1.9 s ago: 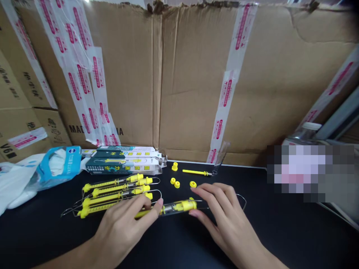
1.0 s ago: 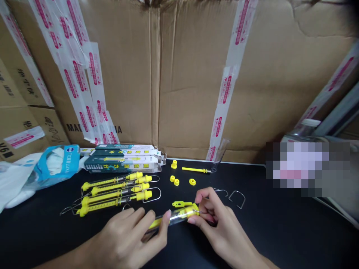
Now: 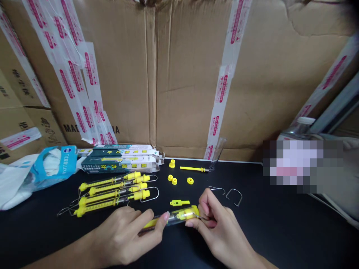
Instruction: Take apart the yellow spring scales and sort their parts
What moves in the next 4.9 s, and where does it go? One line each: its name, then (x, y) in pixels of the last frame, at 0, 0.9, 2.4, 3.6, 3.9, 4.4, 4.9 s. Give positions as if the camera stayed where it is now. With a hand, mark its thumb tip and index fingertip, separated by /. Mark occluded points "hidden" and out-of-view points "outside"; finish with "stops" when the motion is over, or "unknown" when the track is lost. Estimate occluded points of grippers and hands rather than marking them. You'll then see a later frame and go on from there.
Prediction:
yellow scale rod with spring: (152, 223) (151, 215) (152, 212) (151, 211) (154, 216) (152, 212) (153, 213)
clear plastic scale tube: (170, 218) (164, 210) (165, 208) (166, 207) (168, 213) (166, 208) (167, 210)
yellow scale end cap: (193, 212) (188, 201) (188, 200) (189, 198) (193, 208) (200, 198) (205, 203)
metal wire handle loop: (204, 217) (225, 189) (225, 204) (227, 209) stops
metal wire handle loop: (234, 197) (234, 197) (228, 210) (231, 209) hidden hidden hidden
flat yellow slotted adjuster: (184, 214) (178, 204) (179, 203) (179, 202) (182, 211) (182, 204) (183, 206)
left hand: (155, 223)/(164, 218) (153, 215)/(161, 205) (155, 213)/(160, 205) (157, 212)/(160, 204) (159, 219)/(162, 208) (157, 214)/(160, 204) (157, 217)/(160, 207)
right hand: (186, 216)/(205, 219) (220, 178)/(214, 180) (226, 201)/(230, 204) (214, 194)/(213, 190) (192, 208)/(186, 203) (199, 198)/(193, 192) (191, 203)/(192, 207)

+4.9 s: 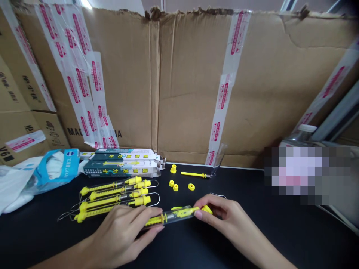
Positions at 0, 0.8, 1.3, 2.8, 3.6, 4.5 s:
yellow scale rod with spring: (154, 220) (154, 219) (154, 219) (154, 219) (160, 211) (159, 229)
clear plastic scale tube: (168, 217) (167, 216) (167, 215) (166, 215) (177, 212) (188, 236)
yellow scale end cap: (206, 211) (229, 203) (221, 204) (176, 175) stops
flat yellow slotted adjuster: (184, 213) (182, 212) (182, 211) (182, 211) (194, 215) (203, 239)
left hand: (159, 225)/(161, 214) (158, 219)/(161, 212) (159, 220)/(161, 213) (159, 221)/(162, 214) (159, 217)/(158, 207) (147, 207)/(140, 238)
right hand: (192, 210)/(193, 214) (218, 203)/(215, 205) (212, 202)/(206, 201) (181, 176)/(172, 168) (200, 207)/(200, 222) (223, 239)/(212, 250)

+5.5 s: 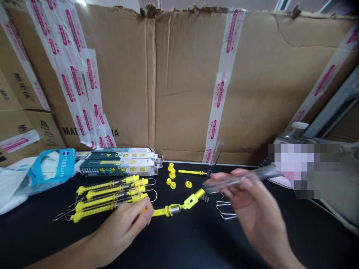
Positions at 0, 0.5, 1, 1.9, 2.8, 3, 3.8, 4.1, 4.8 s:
yellow scale rod with spring: (159, 212) (155, 199) (159, 202) (163, 215) (161, 211) (161, 210) (151, 220) (147, 218) (154, 223)
clear plastic scale tube: (242, 178) (229, 161) (224, 158) (221, 159) stops
flat yellow slotted adjuster: (193, 200) (179, 199) (180, 204) (186, 222) (195, 212) (194, 213) (183, 229) (183, 226) (176, 224)
left hand: (151, 207)/(145, 225) (147, 194)/(150, 211) (149, 199)/(148, 215) (157, 216)/(154, 219) (153, 210)/(156, 218) (152, 210)/(159, 213) (162, 230)/(169, 207) (158, 219)/(165, 213) (160, 222)/(163, 218)
right hand: (244, 178)/(233, 174) (222, 168)/(227, 162) (219, 168)/(219, 163) (185, 224)/(186, 195) (188, 213)/(185, 209) (190, 215)/(182, 209) (180, 232)/(177, 231) (179, 231)/(173, 226) (182, 223)/(170, 224)

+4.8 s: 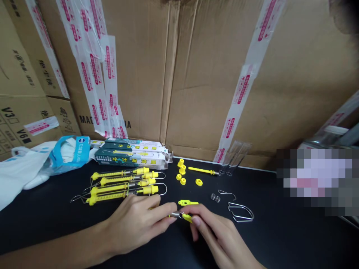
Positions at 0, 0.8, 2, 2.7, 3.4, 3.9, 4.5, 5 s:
yellow scale rod with spring: (165, 214) (164, 211) (164, 222) (164, 224) (162, 217) (160, 212) (163, 210) (163, 211)
flat yellow slotted adjuster: (188, 218) (187, 219) (185, 224) (190, 222) (191, 224) (218, 185) (190, 196) (195, 191)
left hand: (172, 215)/(174, 211) (171, 211)/(173, 208) (176, 223)/(168, 228) (173, 222)/(167, 228) (169, 209)/(165, 223) (168, 219)/(168, 213) (166, 212)/(172, 211) (165, 213)/(172, 213)
right hand: (195, 218)/(181, 218) (184, 227)/(180, 213) (189, 228)/(183, 228) (181, 223)/(181, 236) (186, 221)/(181, 231) (219, 186)/(214, 178) (201, 196)/(188, 192) (206, 194)/(197, 184)

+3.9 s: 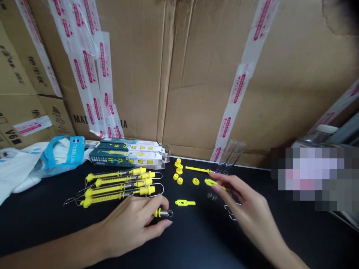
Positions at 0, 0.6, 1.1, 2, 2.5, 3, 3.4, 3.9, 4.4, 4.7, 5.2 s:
flat yellow slotted adjuster: (214, 185) (187, 196) (192, 190) (197, 201) (199, 204) (184, 204) (188, 204) (184, 211) (183, 204) (178, 209) (183, 198)
flat yellow slotted adjuster: (185, 203) (185, 203) (185, 203) (185, 203) (184, 205) (179, 205) (184, 203) (176, 212) (170, 215) (170, 213) (179, 201)
left hand: (164, 220)/(164, 214) (162, 213)/(169, 212) (161, 214)/(169, 214) (163, 215)/(170, 215) (163, 215)/(168, 215) (163, 214)/(169, 215) (162, 217)/(176, 208) (155, 219)/(174, 203) (159, 215)/(159, 215) (159, 214)/(160, 217) (160, 215)/(170, 204)
right hand: (215, 186)/(210, 177) (198, 196)/(185, 192) (202, 193)/(194, 184) (209, 206)/(187, 185) (189, 208)/(184, 200) (188, 217)/(179, 200) (195, 207)/(181, 198) (191, 214)/(176, 206) (189, 208)/(182, 203) (179, 221)/(173, 208) (190, 206)/(181, 197)

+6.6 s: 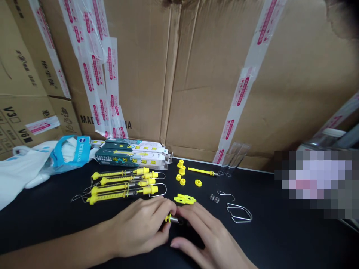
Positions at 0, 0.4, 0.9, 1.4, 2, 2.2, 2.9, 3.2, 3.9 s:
yellow scale rod with spring: (167, 218) (169, 212) (178, 199) (177, 205) (183, 221) (197, 208) (196, 212) (197, 215) (188, 226)
small metal hook: hidden hidden hidden hidden hidden (171, 194) (171, 197) (173, 196) (169, 216)
left hand: (164, 223)/(175, 219) (163, 217)/(178, 205) (164, 204)/(174, 190) (161, 203)/(173, 193) (169, 218)/(176, 206) (170, 211)/(176, 190) (173, 208)/(173, 209) (172, 207)/(174, 208) (178, 245)/(162, 211)
right hand: (175, 238)/(173, 215) (188, 216)/(182, 214) (199, 200)/(194, 198) (195, 206)/(185, 204) (179, 228)/(172, 226) (190, 207)/(186, 218) (190, 209)/(179, 193) (190, 211)/(180, 200) (171, 245)/(173, 225)

